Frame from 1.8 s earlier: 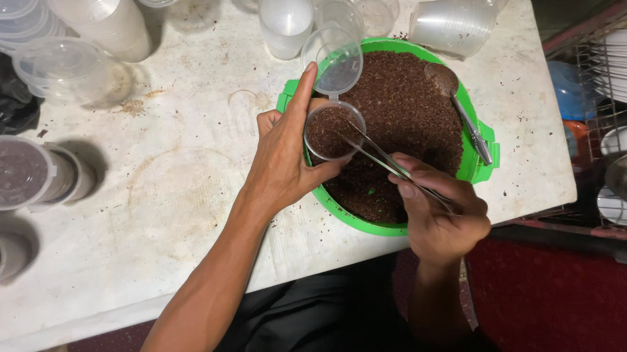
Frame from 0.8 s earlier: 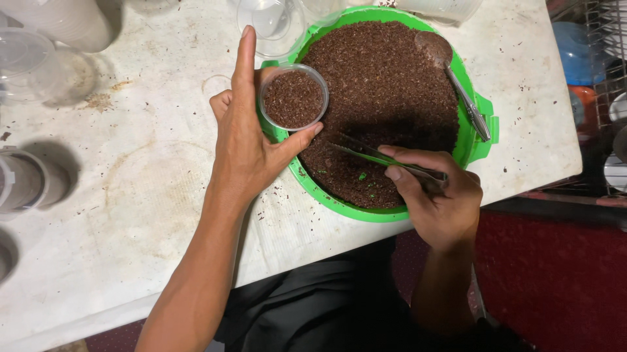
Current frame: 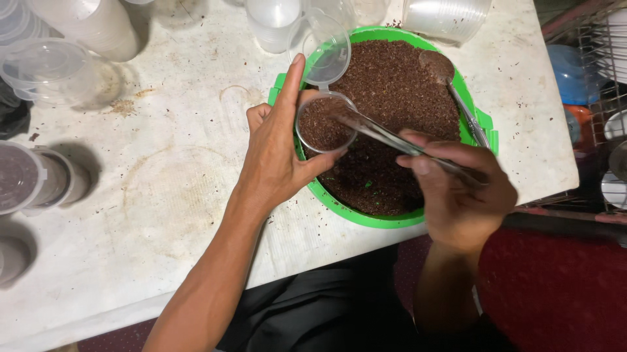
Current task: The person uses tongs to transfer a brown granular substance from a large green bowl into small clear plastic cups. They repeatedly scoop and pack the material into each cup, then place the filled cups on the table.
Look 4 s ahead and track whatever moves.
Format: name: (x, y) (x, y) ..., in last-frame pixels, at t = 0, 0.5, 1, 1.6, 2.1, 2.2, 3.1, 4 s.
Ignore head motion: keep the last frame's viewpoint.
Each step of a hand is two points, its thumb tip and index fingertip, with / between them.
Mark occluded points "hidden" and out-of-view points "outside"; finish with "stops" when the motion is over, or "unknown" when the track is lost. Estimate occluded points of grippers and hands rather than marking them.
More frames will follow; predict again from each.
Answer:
clear plastic cup with hinged lid: (326, 123) (330, 127) (328, 122) (331, 125) (331, 123) (328, 123) (356, 133) (351, 129)
metal tongs: (411, 150) (404, 154) (398, 175) (404, 163) (403, 153) (407, 155) (419, 185) (406, 182)
left hand: (346, 152)/(296, 60) (349, 153)/(303, 63) (347, 151)/(299, 59) (349, 154)/(304, 61) (350, 151)/(301, 57) (347, 150)/(299, 57) (371, 162)/(337, 72) (364, 158)/(327, 69)
right hand: (422, 154)/(429, 151) (411, 157)/(418, 156) (403, 183)/(412, 180) (415, 173)/(425, 164) (413, 162)/(422, 158) (421, 167)/(435, 164) (426, 202)/(438, 196) (409, 195)/(421, 185)

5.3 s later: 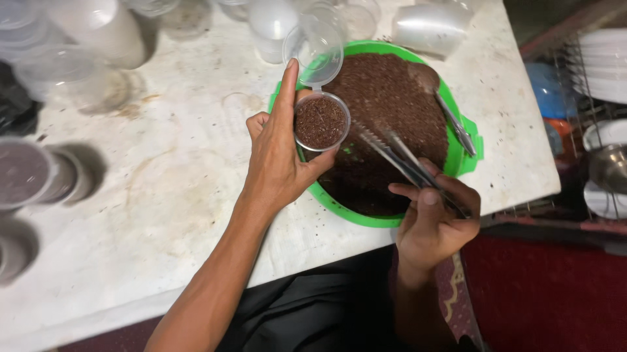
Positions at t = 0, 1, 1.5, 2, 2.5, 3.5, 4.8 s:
clear plastic cup with hinged lid: (320, 122) (206, 197) (203, 201) (201, 202) (197, 190) (211, 188) (321, 95)
metal tongs: (411, 171) (285, 190) (287, 193) (291, 192) (294, 193) (296, 197) (392, 162)
left hand: (338, 147)/(290, 66) (248, 205)/(149, 166) (242, 208)/(143, 171) (241, 206)/(141, 171) (234, 199)/(133, 159) (242, 202)/(154, 156) (352, 124)/(289, 37)
right hand: (431, 191)/(441, 178) (309, 208)/(316, 191) (310, 211)/(319, 194) (312, 209)/(323, 194) (313, 212)/(322, 196) (315, 214)/(323, 198) (391, 171)/(395, 160)

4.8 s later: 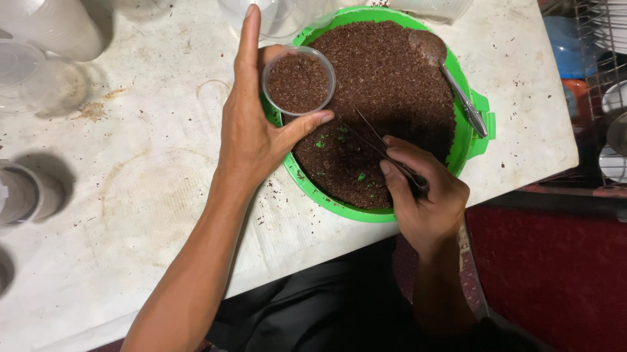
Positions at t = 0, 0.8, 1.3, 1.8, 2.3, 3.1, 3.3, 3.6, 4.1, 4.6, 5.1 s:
clear plastic cup with hinged lid: (298, 83) (298, 92) (309, 107) (309, 107) (310, 106) (304, 106) (303, 105) (303, 106) (310, 109) (313, 113) (314, 113)
metal tongs: (387, 154) (400, 152) (406, 148) (408, 146) (390, 173) (401, 167) (404, 169) (408, 163) (382, 173) (384, 164) (383, 165)
left hand: (338, 113)/(248, 14) (335, 124)/(249, 26) (342, 136)/(270, 37) (342, 137)/(272, 36) (338, 138)/(270, 37) (339, 136)/(258, 34) (338, 137)/(255, 33) (337, 136)/(258, 34) (340, 140)/(273, 41) stops
right hand: (387, 163)/(390, 151) (403, 159)/(407, 147) (416, 160)/(425, 154) (421, 159)/(431, 153) (392, 181)/(402, 175) (410, 184)/(427, 174) (412, 186)/(430, 175) (417, 181)/(436, 171) (378, 188)/(396, 185) (384, 177)/(398, 171) (385, 178)/(397, 174)

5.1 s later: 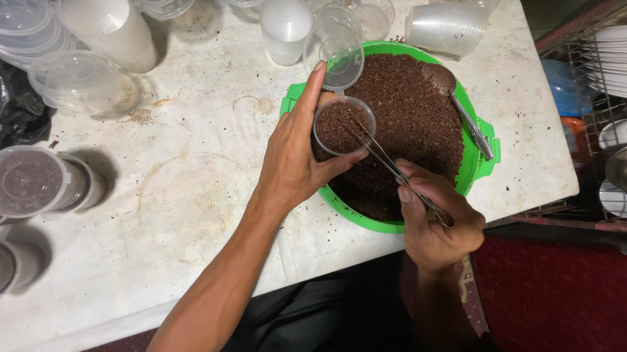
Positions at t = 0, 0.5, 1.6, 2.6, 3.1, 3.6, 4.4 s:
clear plastic cup with hinged lid: (344, 126) (344, 127) (321, 112) (328, 116) (338, 127) stops
metal tongs: (402, 175) (413, 168) (416, 187) (443, 167) (422, 168) (395, 175) (388, 186)
left hand: (365, 154)/(318, 65) (368, 155)/(318, 66) (346, 130)/(286, 58) (354, 138)/(297, 59) (358, 152)/(318, 66) stops
right hand: (404, 187)/(414, 184) (421, 182)/(432, 173) (413, 195)/(427, 187) (455, 173)/(464, 173) (431, 177)/(442, 176) (395, 187)/(406, 180) (390, 193)/(399, 188)

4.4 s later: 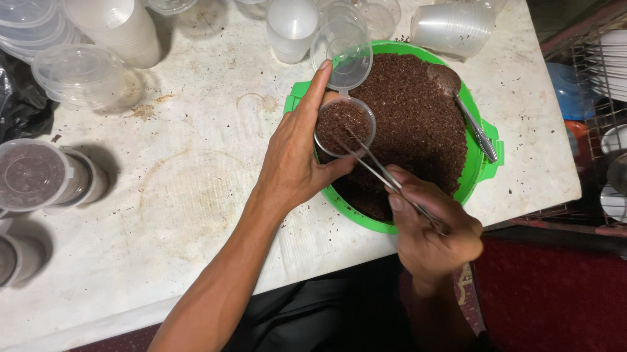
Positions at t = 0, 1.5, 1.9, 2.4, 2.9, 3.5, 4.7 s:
clear plastic cup with hinged lid: (344, 127) (347, 132) (349, 132) (327, 114) (326, 113) (340, 124) (353, 139)
metal tongs: (392, 186) (413, 173) (437, 181) (419, 185) (390, 185) (450, 168) (412, 178)
left hand: (362, 155)/(323, 66) (367, 159)/(318, 60) (368, 160)/(321, 61) (346, 136)/(296, 53) (345, 138)/(295, 55) (358, 148)/(315, 61) (368, 170)/(339, 71)
right hand: (394, 193)/(403, 189) (426, 188)/(438, 180) (452, 194)/(468, 190) (421, 190)/(431, 186) (391, 192)/(396, 180) (461, 176)/(469, 171) (413, 183)/(424, 180)

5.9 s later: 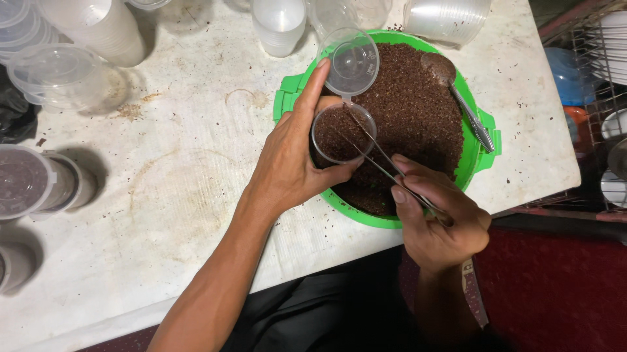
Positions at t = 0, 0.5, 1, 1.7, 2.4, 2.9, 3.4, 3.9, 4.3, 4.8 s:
clear plastic cup with hinged lid: (344, 133) (344, 134) (341, 131) (339, 128) (312, 107) (318, 111) (315, 113) stops
metal tongs: (398, 176) (399, 165) (412, 170) (413, 179) (384, 193) (432, 177) (400, 168) (397, 170) (392, 178) (399, 167)
left hand: (360, 162)/(322, 62) (362, 162)/(325, 62) (359, 161)/(318, 60) (358, 154)/(316, 57) (350, 128)/(279, 48) (355, 135)/(283, 51) (353, 123)/(268, 58) (349, 122)/(265, 60) (344, 122)/(263, 60) (352, 119)/(265, 59)
right hand: (398, 184)/(410, 180) (399, 177)/(411, 170) (411, 179)/(426, 169) (414, 193)/(431, 185) (383, 200)/(386, 189) (440, 181)/(441, 177) (403, 176)/(414, 171) (400, 177)/(408, 180) (396, 186)/(405, 189) (399, 175)/(410, 173)

